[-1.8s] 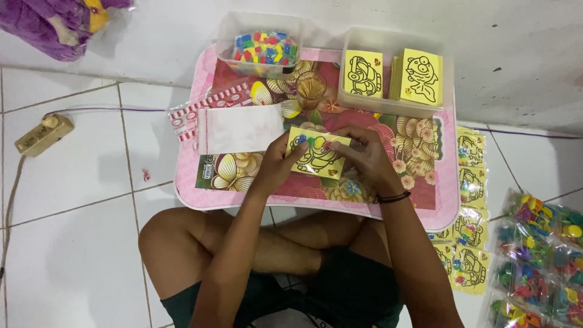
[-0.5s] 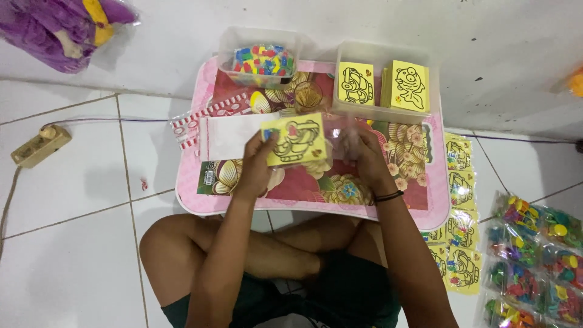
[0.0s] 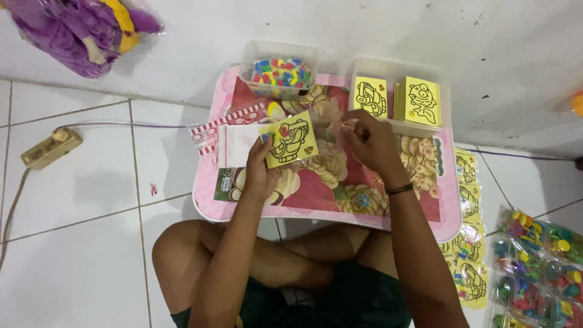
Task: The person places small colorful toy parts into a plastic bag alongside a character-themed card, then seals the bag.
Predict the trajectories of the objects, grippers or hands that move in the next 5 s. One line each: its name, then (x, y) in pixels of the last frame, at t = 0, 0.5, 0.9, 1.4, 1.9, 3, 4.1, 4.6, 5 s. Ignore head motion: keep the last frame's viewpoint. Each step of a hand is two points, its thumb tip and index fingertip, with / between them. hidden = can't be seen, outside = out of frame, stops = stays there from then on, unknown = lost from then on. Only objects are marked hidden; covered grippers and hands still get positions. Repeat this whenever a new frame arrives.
left hand: (271, 139)/(275, 136) (274, 136)/(279, 134) (276, 137)/(279, 135) (277, 137)/(281, 134) (275, 139)/(278, 135) (281, 140)/(283, 135) (291, 149)/(282, 137) stops
right hand: (344, 129)/(343, 121) (341, 119)/(352, 123) (357, 115)/(356, 117) (349, 104)/(341, 100) (344, 100)/(342, 94) (326, 136)/(326, 132) (345, 140)/(326, 141) (351, 136)/(328, 130) (323, 166)/(324, 148)

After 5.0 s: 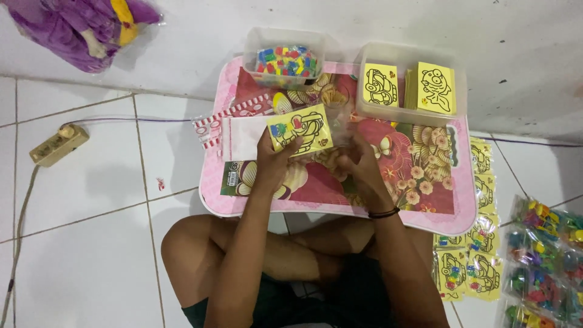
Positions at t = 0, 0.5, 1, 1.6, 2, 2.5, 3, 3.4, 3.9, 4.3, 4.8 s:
bagged yellow car card with toy parts: (301, 131) (336, 142) (348, 178) (345, 179) (348, 178) (343, 175) (341, 170) (340, 171) (342, 175) (357, 174) (434, 202)
left hand: (301, 141)/(291, 127) (315, 153)/(315, 150) (332, 156)/(324, 135) (330, 157)/(331, 148) (332, 157)/(332, 150) (326, 152)/(325, 157) (321, 150)/(321, 155) (322, 152)/(322, 152) (325, 152)/(324, 155) (337, 158)/(333, 159) (388, 177)/(385, 185)
right hand: (335, 159)/(335, 140) (372, 138)/(371, 145) (372, 159)/(371, 161) (362, 170)/(363, 152) (367, 165)/(366, 151) (365, 174)/(366, 149) (364, 174)/(367, 142) (360, 174)/(361, 148) (363, 168)/(364, 171) (375, 160)/(377, 169) (454, 190)/(454, 195)

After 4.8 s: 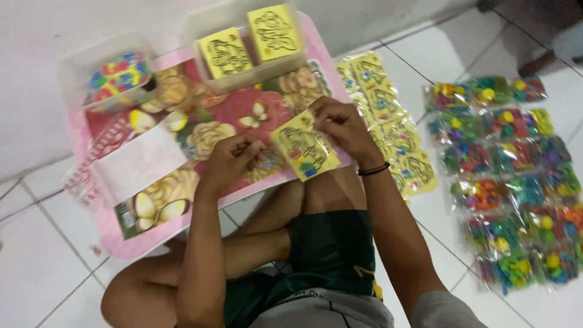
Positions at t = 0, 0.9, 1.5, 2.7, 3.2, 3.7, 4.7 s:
bagged yellow car card with toy parts: (305, 146) (407, 141) (401, 137) hidden hidden hidden hidden
clear plastic bag: hidden hidden hidden (122, 163) (127, 165) (177, 145) (236, 118)
left hand: (258, 143)/(262, 151) (258, 125)/(262, 131) (259, 124)/(262, 131) (147, 166)/(134, 155) (147, 163)/(137, 154) (153, 162)/(143, 156) (225, 133)/(245, 130)
right hand: (314, 126)/(318, 130) (420, 132)/(419, 128) (406, 144)/(409, 131) (170, 143)/(177, 138) (177, 141)/(176, 140) (222, 124)/(224, 123) (279, 106)/(277, 102)

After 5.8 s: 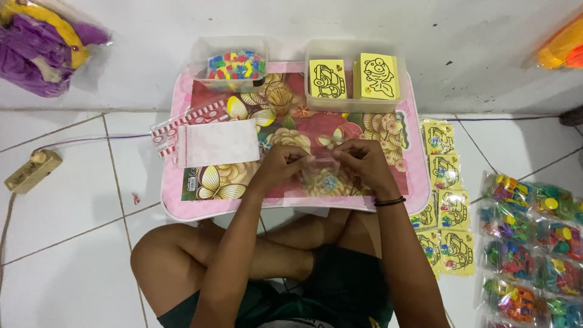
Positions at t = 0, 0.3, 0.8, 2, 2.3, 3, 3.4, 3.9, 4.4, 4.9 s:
clear plastic bag: (321, 175) (320, 173) (320, 174) (316, 159) (313, 153) (306, 151) (302, 151) (303, 157) (297, 164) (298, 168)
yellow car picture card: (327, 79) (327, 79) (327, 79) (327, 79) (327, 79) (328, 71) (354, 54) (366, 123) (361, 127) (341, 140)
left hand: (310, 160)/(312, 165) (309, 159)/(312, 162) (311, 163)/(309, 162) (298, 157)/(298, 154) (299, 155)/(298, 153) (300, 152)/(297, 153) (297, 152)/(294, 153) (297, 153)/(295, 153) (296, 157)/(293, 156) (298, 165)/(296, 163)
right hand: (336, 157)/(335, 153) (335, 157)/(336, 153) (331, 166)/(329, 162) (362, 117)/(363, 115) (336, 78)/(346, 77) (331, 71)/(350, 56) (360, 74)/(383, 24) (385, 128)/(385, 115) (373, 126)/(373, 132) (355, 134)/(356, 141)

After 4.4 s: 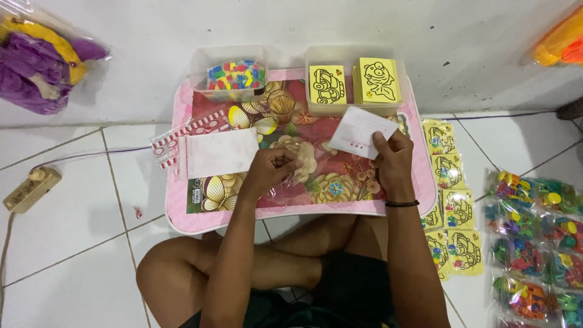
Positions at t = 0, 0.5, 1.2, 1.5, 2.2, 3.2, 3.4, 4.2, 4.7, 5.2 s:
clear plastic bag: (301, 173) (302, 177) (300, 185) (299, 187) (303, 188) (292, 145) (291, 148) (295, 155) (302, 156) (309, 154)
yellow car picture card: (363, 133) (344, 147) (337, 162) (333, 164) (332, 171) (316, 151) (316, 154) (313, 159) (309, 159) (309, 155)
left hand: (299, 165)/(296, 164) (301, 173)/(300, 171) (301, 169)/(303, 176) (303, 173)/(304, 180) (262, 138)/(310, 153) (302, 160)/(302, 154) (301, 164)/(301, 161) (317, 171)/(291, 157) (308, 177)/(302, 168) (303, 176)/(296, 166)
right hand: (376, 132)/(376, 137) (358, 140)/(359, 148) (346, 153)/(350, 162) (340, 157)/(342, 161) (349, 162)/(347, 160) (338, 161)/(345, 124) (334, 164)/(333, 142) (334, 169)/(334, 162) stops

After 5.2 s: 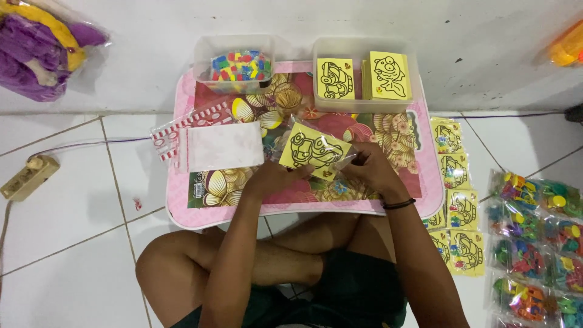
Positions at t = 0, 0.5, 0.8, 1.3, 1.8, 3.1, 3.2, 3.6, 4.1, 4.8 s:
clear plastic bag: (314, 149) (321, 152) (322, 153) (322, 150) (316, 139) (243, 137) stops
yellow car picture card: (314, 151) (316, 152) (312, 153) (313, 152) (306, 143) (235, 145) stops
left hand: (308, 172)/(300, 161) (281, 152)/(291, 147) (301, 155)/(299, 144) (301, 159)/(299, 145) (295, 151)/(291, 131) (226, 149)/(226, 147) stops
right hand: (337, 166)/(340, 163) (345, 168)/(347, 163) (363, 141)/(337, 145) (343, 150)/(342, 140) (380, 118)/(361, 134) (248, 67)/(256, 68) (246, 68)/(252, 65) (250, 65)/(248, 60) (255, 62)/(256, 59) (255, 58)/(247, 51)

